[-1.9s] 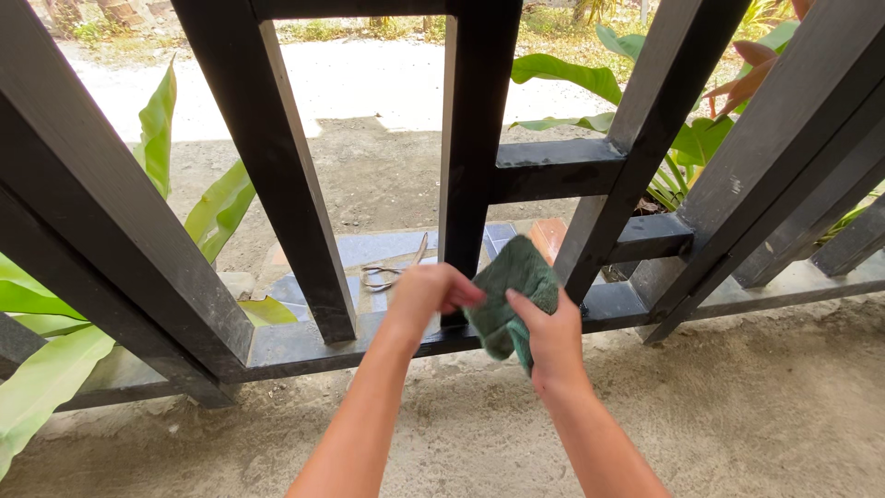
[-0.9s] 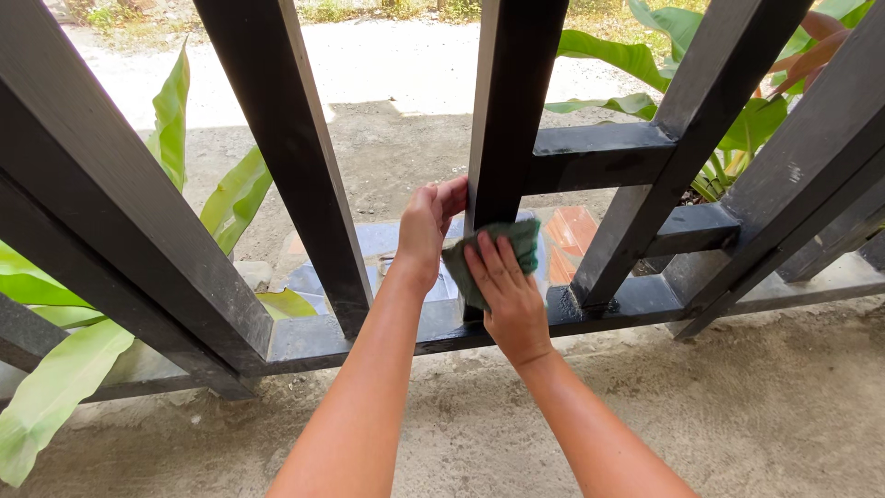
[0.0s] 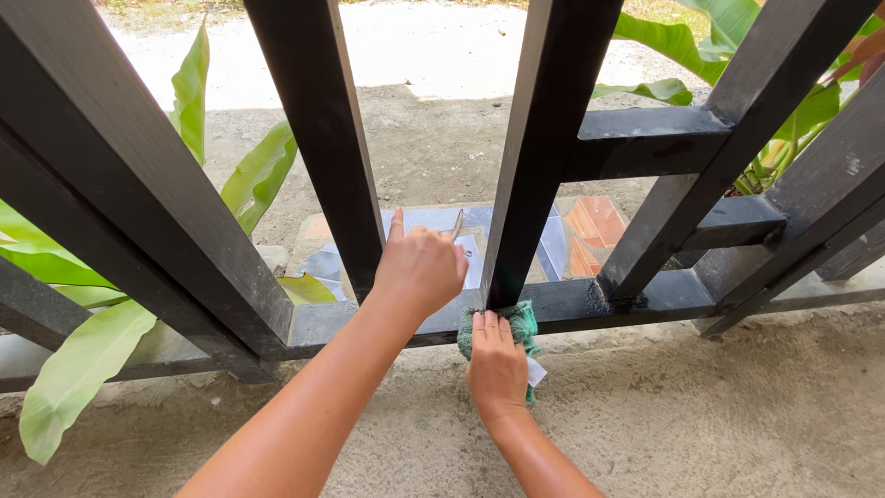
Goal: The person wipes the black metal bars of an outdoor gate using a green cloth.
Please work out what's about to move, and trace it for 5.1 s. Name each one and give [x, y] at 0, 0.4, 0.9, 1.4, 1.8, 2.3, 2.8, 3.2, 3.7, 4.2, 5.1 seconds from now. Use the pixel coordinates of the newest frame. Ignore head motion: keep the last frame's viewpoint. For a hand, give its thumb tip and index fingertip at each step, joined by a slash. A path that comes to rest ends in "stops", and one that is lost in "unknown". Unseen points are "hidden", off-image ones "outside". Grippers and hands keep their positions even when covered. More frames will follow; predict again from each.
green cleaning cloth: [501, 336] [441, 323] [450, 298] [453, 306] [445, 298] [464, 318] [463, 298] [503, 324] [442, 321] [457, 321] [400, 328]
left hand: [456, 251]/[441, 261] [397, 277]/[395, 256] [389, 289]/[397, 253] [384, 294]/[399, 254] [390, 291]/[401, 252] [396, 286]/[400, 251] [393, 285]/[397, 249] [397, 280]/[401, 245] [400, 284]/[406, 250] [385, 324]/[387, 322] [375, 251]/[360, 216]
right hand: [485, 346]/[482, 316] [425, 340]/[412, 302] [421, 326]/[409, 287] [424, 331]/[405, 309] [414, 337]/[404, 296] [439, 346]/[451, 304] [432, 318]/[444, 287] [482, 361]/[479, 321] [397, 347]/[405, 310] [435, 360]/[437, 313] [374, 357]/[374, 349]

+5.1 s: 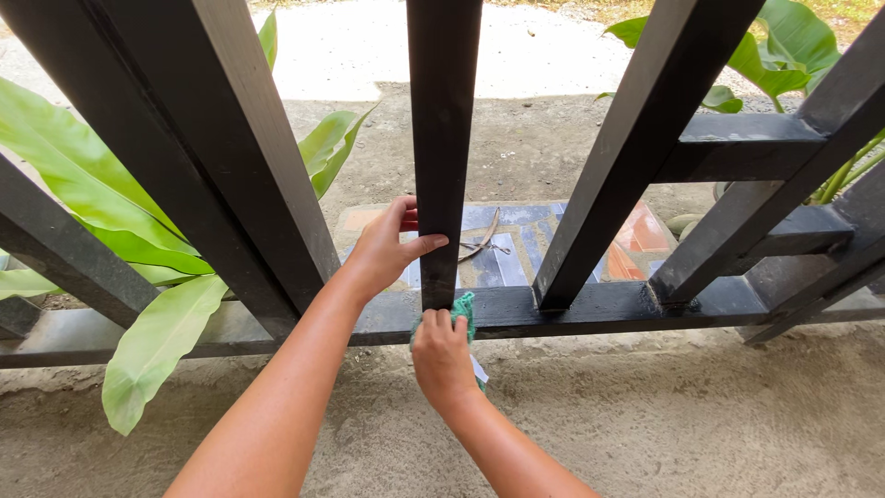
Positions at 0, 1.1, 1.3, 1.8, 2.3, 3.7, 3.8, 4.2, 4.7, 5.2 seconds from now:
green cleaning cloth: [455, 321] [516, 312] [518, 312] [520, 316] [527, 340] [449, 338] [424, 339] [490, 343] [478, 320] [482, 194]
left hand: [445, 243]/[428, 209] [441, 238]/[425, 203] [438, 246]/[413, 195] [437, 245]/[407, 201] [451, 257]/[414, 206] [446, 290]/[426, 259] [446, 292]/[426, 260] [447, 296]/[426, 267] [444, 288]/[439, 249] [398, 166]/[432, 156]
right hand: [430, 348]/[430, 340] [516, 334]/[513, 326] [516, 334]/[512, 329] [516, 341]/[513, 330] [523, 348]/[511, 322] [435, 342]/[470, 328] [394, 339]/[408, 341] [515, 330]/[516, 329] [490, 316]/[500, 286] [457, 239]/[467, 186]

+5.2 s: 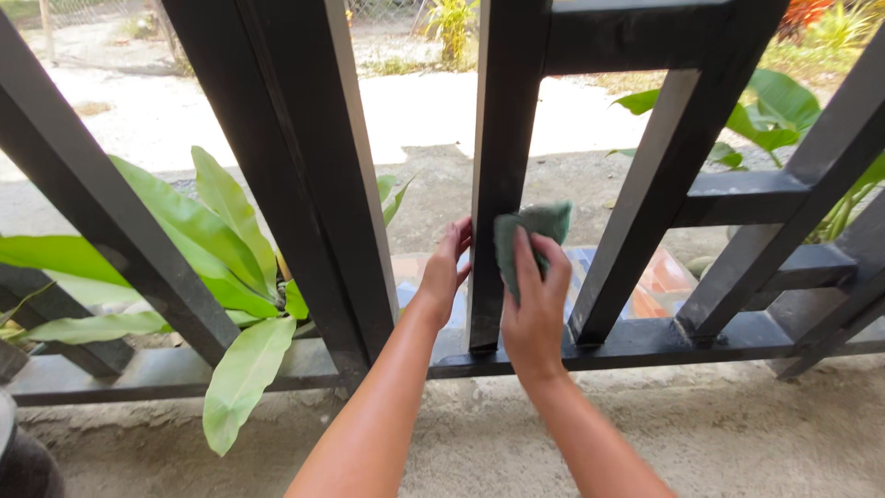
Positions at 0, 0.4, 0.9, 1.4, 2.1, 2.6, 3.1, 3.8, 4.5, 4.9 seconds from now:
green cleaning cloth: [530, 242] [503, 331] [485, 305] [484, 335] [547, 350] [508, 338] [508, 294] [511, 321] [492, 341] [498, 243]
left hand: [451, 223]/[476, 213] [463, 226]/[479, 222] [486, 234]/[480, 224] [487, 234]/[482, 224] [488, 233]/[482, 224] [484, 233]/[479, 222] [483, 237]/[480, 227] [482, 233]/[478, 224] [441, 221]/[481, 230] [426, 242]/[437, 246]
right hand: [509, 280]/[519, 236] [490, 346]/[480, 334] [507, 297]/[498, 283] [489, 314]/[517, 311] [559, 329]/[564, 334] [519, 293]/[507, 297] [522, 271]/[504, 273] [528, 311]/[533, 301] [469, 370]/[463, 347] [472, 289]/[474, 279]

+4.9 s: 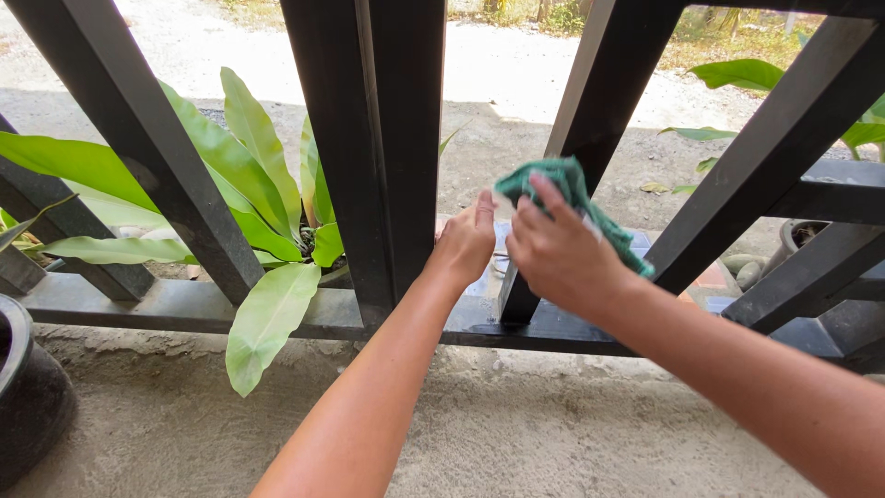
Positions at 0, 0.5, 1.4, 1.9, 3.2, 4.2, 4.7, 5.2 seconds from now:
green cleaning cloth: [564, 205] [526, 274] [549, 240] [542, 165] [593, 139] [567, 152] outside outside
left hand: [482, 195]/[488, 202] [472, 186]/[459, 178] [462, 199]/[452, 186] [459, 203]/[448, 191] [485, 163]/[529, 154] [484, 167]/[524, 158] [482, 166]/[527, 169] [495, 21]/[520, 5]
right hand: [527, 251]/[531, 240] [500, 296]/[509, 283] [517, 276]/[520, 263] [527, 214]/[532, 193] [587, 182]/[540, 154] [535, 196]/[529, 182] outside [575, 2]/outside

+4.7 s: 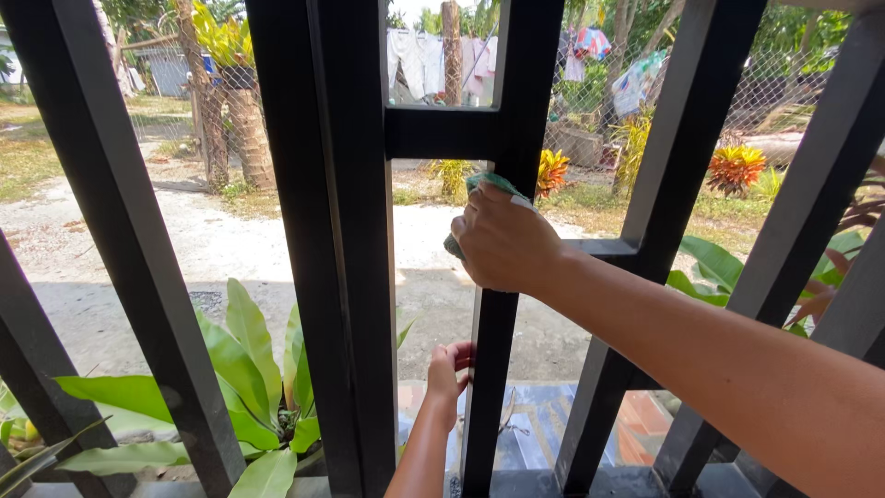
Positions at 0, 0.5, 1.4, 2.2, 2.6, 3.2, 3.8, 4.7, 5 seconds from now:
green cleaning cloth: [487, 205] [497, 237] [511, 267] [620, 257] [605, 278] [569, 234] [615, 220] [673, 55] [703, 150]
left hand: [442, 350]/[477, 350] [441, 266]/[457, 249] [443, 272]/[484, 256] [446, 251]/[488, 255] [466, 247]/[502, 258] [509, 263]/[488, 261] [508, 261]/[487, 259] [524, 226]/[499, 216] [524, 227]/[502, 223]
right hand: [468, 249]/[482, 234] [484, 276]/[473, 245] [520, 285]/[489, 270] [629, 283]/[583, 259] [597, 311]/[574, 269] [564, 247]/[539, 240] [610, 244]/[617, 248] [663, 91]/[660, 75] [653, 190]/[662, 177]

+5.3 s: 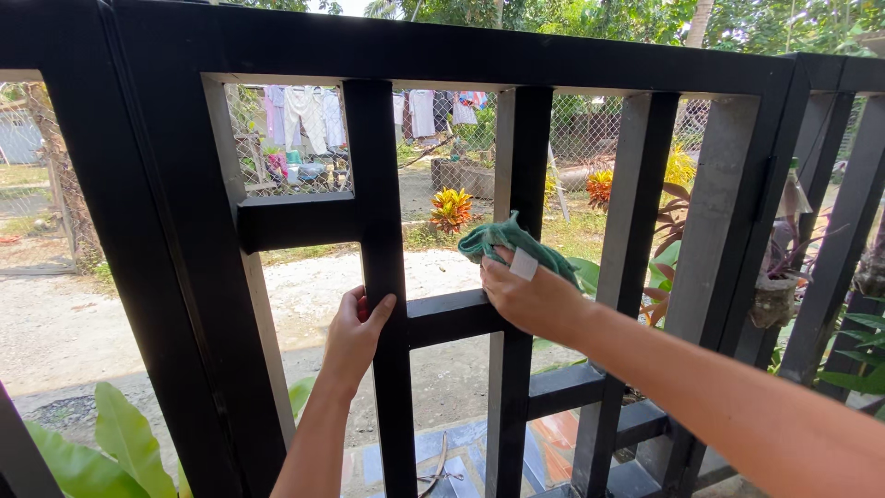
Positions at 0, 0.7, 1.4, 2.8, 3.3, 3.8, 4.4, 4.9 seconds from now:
green cleaning cloth: [514, 252] [526, 210] [531, 292] [536, 210] [528, 407] [537, 369] [540, 210] [544, 108]
left hand: [393, 298]/[378, 291] [390, 298]/[367, 291] [483, 294]/[465, 265] [480, 295]/[472, 295] [484, 299]/[473, 296] [482, 323]/[474, 287] [362, 211]/[355, 165] [349, 177]/[337, 190]
right hand: [507, 293]/[496, 279] [499, 249]/[498, 232] [529, 292]/[504, 284] [521, 246]/[523, 208] [516, 430]/[513, 397] [530, 374]/[534, 345] [522, 223]/[535, 185] [532, 130]/[536, 91]

